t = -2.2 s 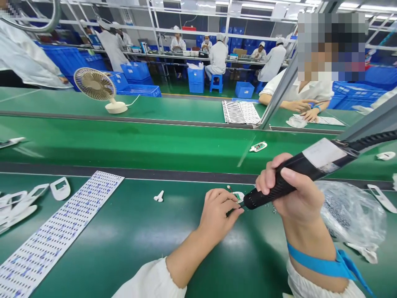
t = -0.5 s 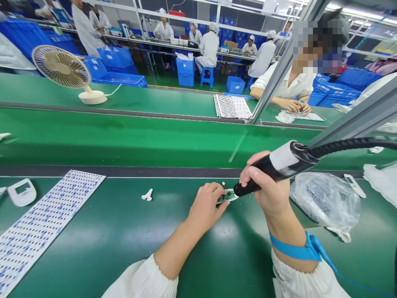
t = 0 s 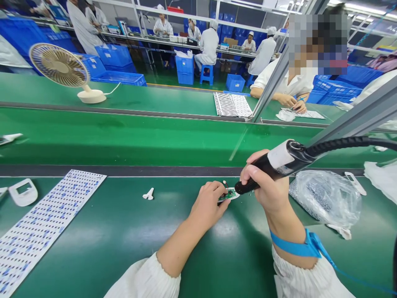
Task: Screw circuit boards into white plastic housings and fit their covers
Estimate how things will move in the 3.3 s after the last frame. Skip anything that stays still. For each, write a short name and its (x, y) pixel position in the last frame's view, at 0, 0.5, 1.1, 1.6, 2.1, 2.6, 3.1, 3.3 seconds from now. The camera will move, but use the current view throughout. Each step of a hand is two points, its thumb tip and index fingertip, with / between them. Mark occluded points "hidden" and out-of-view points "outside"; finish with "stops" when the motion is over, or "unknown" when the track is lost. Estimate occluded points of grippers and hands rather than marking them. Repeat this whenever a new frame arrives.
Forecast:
black electric screwdriver: (272, 167) (268, 165) (268, 161) (305, 156) (299, 158) (309, 159) (309, 159) (319, 159)
white housing with circuit board: (229, 195) (231, 193) (241, 193) (223, 134) (279, 129) stops
left hand: (227, 200)/(228, 196) (229, 198)/(230, 189) (226, 199)/(227, 189) (213, 139)/(210, 132) (235, 161)/(233, 156) (253, 198)/(255, 191) (252, 196)/(252, 199) (253, 197)/(255, 189)
right hand: (247, 166)/(250, 163) (244, 165)/(248, 169) (251, 162)/(253, 162) (289, 146)/(290, 149) (286, 148)/(284, 153) (295, 149)/(293, 152) (292, 152)/(288, 153) (305, 152)/(298, 152)

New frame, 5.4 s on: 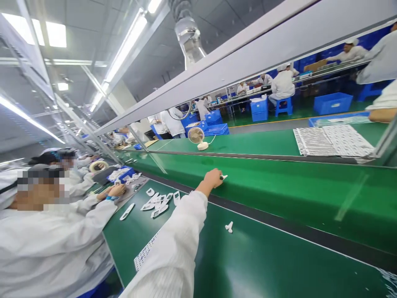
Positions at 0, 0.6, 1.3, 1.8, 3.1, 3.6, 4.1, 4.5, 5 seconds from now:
black electric screwdriver: hidden hidden (377, 252) (366, 247) hidden outside outside (363, 253) (364, 253)
white housing with circuit board: (221, 177) (298, 261) (301, 258) (301, 258) (305, 281) (325, 275) (323, 274) (326, 272) (330, 271)
left hand: (226, 177)/(223, 174) (306, 257)/(301, 253) (323, 275)/(319, 265) (324, 275)/(319, 267) (310, 294)/(295, 247) (291, 265)/(294, 262) (292, 264)/(293, 263) (295, 266)/(297, 266) (293, 262)/(295, 269)

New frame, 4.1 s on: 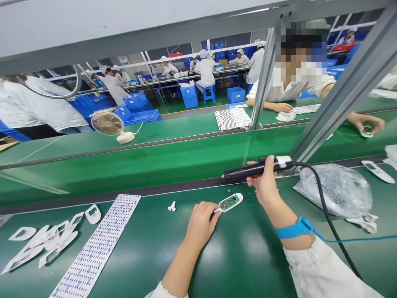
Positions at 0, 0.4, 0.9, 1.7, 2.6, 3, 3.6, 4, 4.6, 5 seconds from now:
black electric screwdriver: (257, 170) (245, 181) (246, 181) (248, 180) (235, 187) stops
white housing with circuit board: (229, 203) (230, 201) (234, 200) (233, 201) (210, 201) (209, 204) (207, 202) (211, 201) stops
left hand: (219, 211)/(220, 210) (220, 210)/(222, 210) (219, 209)/(221, 212) (220, 212)/(219, 209) (200, 211)/(196, 209) (204, 212)/(203, 209) (199, 208)/(201, 203) (203, 208)/(204, 204) stops
right hand: (272, 157)/(249, 166) (253, 174)/(240, 174) (250, 174)/(239, 174) (253, 172)/(240, 174) (232, 184)/(225, 188) (213, 211)/(210, 199) (215, 210)/(212, 205) (216, 210)/(211, 201) (215, 211)/(212, 204) (214, 212)/(214, 198)

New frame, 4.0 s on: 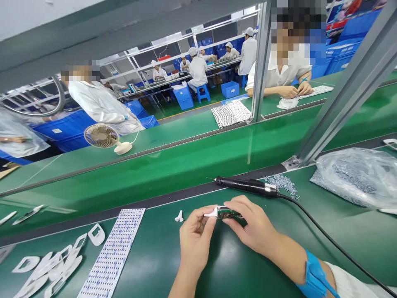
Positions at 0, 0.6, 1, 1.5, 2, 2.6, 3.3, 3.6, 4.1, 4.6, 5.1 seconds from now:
black electric screwdriver: (246, 186) (246, 186) (246, 186) (246, 186) (246, 186) (246, 186) (246, 186) (246, 186) (247, 185) (309, 179) (323, 146)
white housing with circuit board: (225, 213) (234, 218) (231, 219) (231, 214) (230, 213) (214, 219) (210, 190) (216, 149) (241, 142) stops
left hand: (215, 217)/(215, 212) (216, 217)/(215, 208) (215, 215)/(215, 208) (210, 212)/(208, 204) (213, 211)/(213, 206) (217, 213)/(218, 208) (201, 186)/(200, 183) (208, 148)/(206, 151) (240, 190)/(241, 181) (251, 197)/(258, 182) (241, 193)/(244, 208)
right hand: (229, 217)/(223, 208) (228, 219)/(224, 211) (227, 220)/(225, 204) (236, 208)/(226, 202) (228, 215)/(226, 207) (232, 205)/(231, 210) (245, 186)/(239, 192) (231, 197)/(235, 207) (229, 197)/(228, 203) (300, 166)/(277, 163) (303, 137)/(304, 137)

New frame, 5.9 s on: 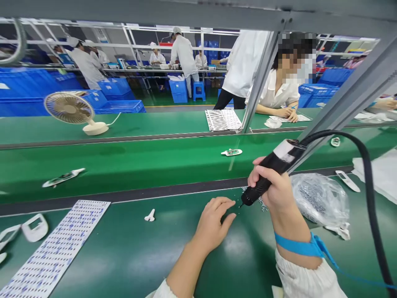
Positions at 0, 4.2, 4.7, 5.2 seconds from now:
black electric screwdriver: (272, 172) hidden (231, 188) (227, 189)
white housing with circuit board: (63, 178) (210, 219) stops
left hand: (232, 213)/(236, 203) (212, 214)/(209, 211) (214, 220)/(213, 214) (213, 220)/(212, 215)

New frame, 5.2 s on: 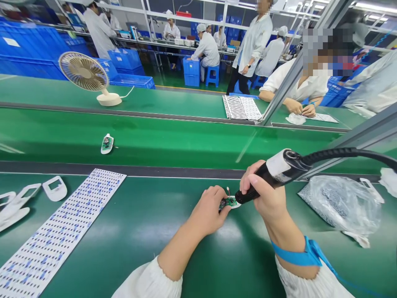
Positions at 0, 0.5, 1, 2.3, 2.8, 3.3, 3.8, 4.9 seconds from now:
black electric screwdriver: (270, 176) (268, 174) (346, 166) (326, 163) (326, 160) (325, 161) (327, 163) (330, 163)
white housing with circuit board: (229, 202) (230, 203) (228, 203) (243, 141) stops
white housing with circuit board: (107, 144) (107, 144) (107, 144) (107, 144) (107, 144) (107, 144) (107, 144) (205, 147)
left hand: (228, 206)/(228, 201) (228, 206)/(227, 202) (222, 210)/(221, 189) (258, 184)/(259, 185) unknown
right hand: (247, 174)/(249, 177) (242, 175)/(249, 179) (323, 154)/(312, 156) (314, 148)/(304, 151) (320, 143)/(306, 148) (319, 144)/(305, 149) (319, 148)/(307, 151) (326, 148)/(312, 152)

